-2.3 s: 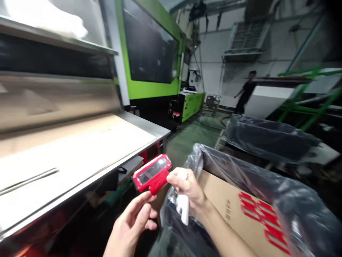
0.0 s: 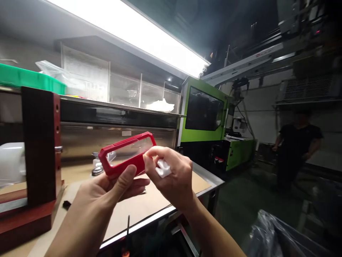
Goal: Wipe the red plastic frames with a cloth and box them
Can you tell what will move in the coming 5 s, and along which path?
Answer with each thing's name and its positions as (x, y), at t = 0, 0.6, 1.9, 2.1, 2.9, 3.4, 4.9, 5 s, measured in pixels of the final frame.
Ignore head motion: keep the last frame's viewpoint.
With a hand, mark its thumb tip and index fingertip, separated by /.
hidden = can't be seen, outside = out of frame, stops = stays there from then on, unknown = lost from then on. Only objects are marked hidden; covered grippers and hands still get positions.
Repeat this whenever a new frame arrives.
white cloth: (163, 168) (140, 187) (151, 181) (149, 164) (152, 129) (152, 123) (151, 150) (149, 151)
red plastic frame: (128, 155) (115, 154) (116, 143) (123, 113) (117, 40) (114, 37) (100, 83) (100, 86)
left hand: (133, 170)/(135, 165) (124, 163)/(135, 162) (118, 156)/(129, 154) (125, 124)/(136, 121) (109, 40)/(130, 65) (109, 32)/(127, 63) (102, 97)/(119, 103) (102, 101)/(118, 107)
right hand: (147, 159)/(145, 160) (124, 177)/(121, 180) (135, 137)/(140, 148) (134, 118)/(145, 134) (138, 80)/(150, 90) (155, 61)/(155, 77) (152, 80)/(125, 91) (151, 82)/(124, 88)

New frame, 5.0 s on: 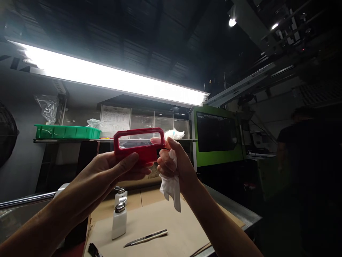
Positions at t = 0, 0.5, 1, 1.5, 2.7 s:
white cloth: (172, 186) (168, 187) (185, 165) (188, 151) (195, 151)
red plastic frame: (139, 145) (138, 144) (147, 135) (148, 136) (141, 135)
left hand: (142, 155)/(147, 153) (141, 154)/(146, 149) (154, 148)/(156, 145) (154, 146)/(155, 143) (148, 142)/(154, 143)
right hand: (168, 137)/(152, 143) (168, 138)/(164, 150) (179, 126)/(176, 128) (169, 134)/(169, 138) (174, 137)/(166, 133)

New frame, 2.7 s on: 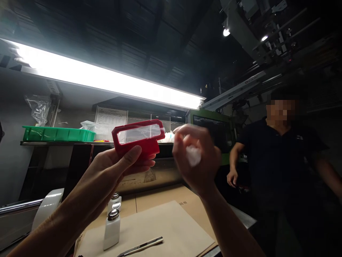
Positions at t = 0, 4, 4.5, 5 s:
white cloth: (193, 156) hidden outside (209, 207)
red plastic frame: hidden hidden outside (156, 183)

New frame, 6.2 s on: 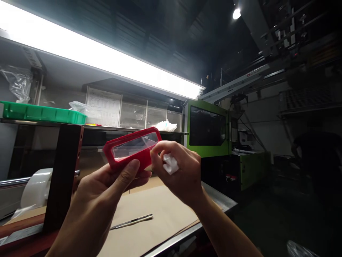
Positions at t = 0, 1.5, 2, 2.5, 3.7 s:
white cloth: (170, 164) (171, 170) (171, 173) (168, 169) (164, 152)
red plastic frame: (133, 149) (123, 143) (126, 145) (137, 128) (129, 97)
left hand: (141, 165)/(138, 152) (124, 154)/(128, 152) (130, 154)/(132, 154) (137, 137)/(142, 139) (125, 103)/(135, 112)
right hand: (153, 154)/(151, 156) (150, 125)/(159, 148) (153, 131)/(150, 140) (150, 138)/(161, 145) (166, 103)/(164, 110)

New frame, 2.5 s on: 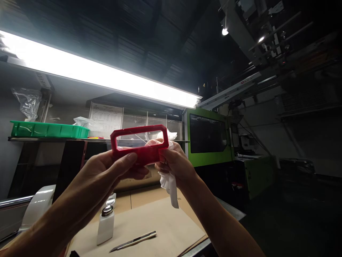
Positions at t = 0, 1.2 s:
white cloth: (169, 183) (165, 166)
red plastic frame: (140, 144) (132, 118)
left hand: (140, 153)/(144, 154) (130, 126)/(138, 131)
right hand: (152, 153)/(162, 159) (165, 120)/(164, 127)

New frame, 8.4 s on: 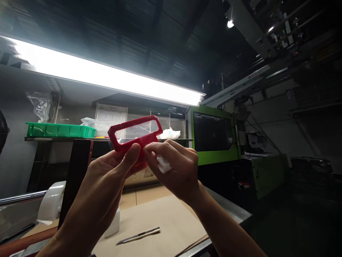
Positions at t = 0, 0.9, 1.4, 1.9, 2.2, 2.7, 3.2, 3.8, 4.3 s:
white cloth: (164, 164) (178, 156) (174, 160) (167, 165) (165, 161) (163, 158) (164, 157) (202, 159) (169, 176)
red plastic frame: (135, 136) (121, 127) (127, 133) (134, 123) (142, 110) (141, 110) (137, 111) (131, 125) (123, 141)
left hand: (143, 147)/(147, 141) (120, 137)/(128, 137) (128, 144)/(133, 145) (135, 133)/(141, 140) (144, 117)/(149, 117) (142, 119)/(147, 119) (133, 118)/(143, 122) (130, 131)/(137, 136) (124, 150)/(130, 151)
right hand: (148, 151)/(146, 154) (161, 117)/(156, 121) (154, 118)/(155, 130) (149, 124)/(156, 132) (153, 121)/(163, 131) (156, 123)/(151, 120) (161, 109)/(163, 120) (162, 142)/(147, 123) (159, 134)/(154, 130)

